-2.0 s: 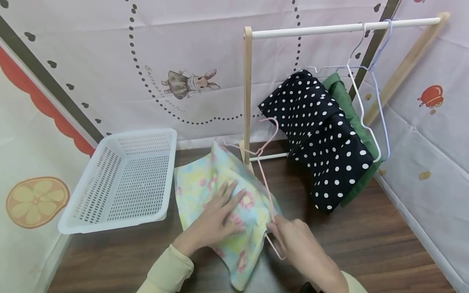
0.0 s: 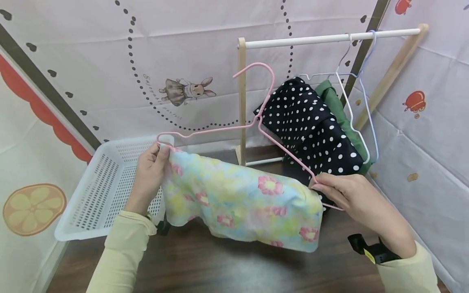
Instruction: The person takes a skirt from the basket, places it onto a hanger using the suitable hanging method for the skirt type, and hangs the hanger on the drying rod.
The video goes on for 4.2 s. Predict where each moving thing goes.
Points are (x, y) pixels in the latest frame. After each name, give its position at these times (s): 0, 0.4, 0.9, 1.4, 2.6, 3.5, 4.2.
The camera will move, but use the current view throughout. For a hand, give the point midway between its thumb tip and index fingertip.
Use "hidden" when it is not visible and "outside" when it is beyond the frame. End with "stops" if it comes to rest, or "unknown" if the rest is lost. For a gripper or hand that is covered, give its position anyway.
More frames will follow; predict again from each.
pastel floral skirt: (242, 199) (241, 208) (245, 202) (241, 203) (245, 219) (252, 215) (251, 213)
pink hanger: (258, 127) (257, 129) (260, 127) (249, 147) (257, 149) (260, 149) (262, 147)
left hand: (164, 147) (157, 150) (160, 149) (170, 144) (180, 170) stops
right hand: (304, 188) (304, 186) (308, 183) (303, 191) (306, 192) (315, 193) (307, 195)

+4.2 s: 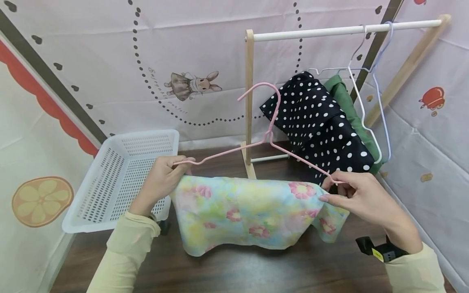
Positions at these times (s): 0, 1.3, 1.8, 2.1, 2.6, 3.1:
pastel floral skirt: (255, 212) (303, 193) (333, 186) (345, 177) (318, 160) (292, 150)
pink hanger: (268, 144) (310, 108) (362, 91) (379, 81) (346, 80) (312, 86)
left hand: (184, 167) (180, 151) (176, 154) (175, 154) (175, 158) (174, 161)
right hand: (314, 195) (382, 179) (430, 181) (433, 177) (373, 154) (326, 145)

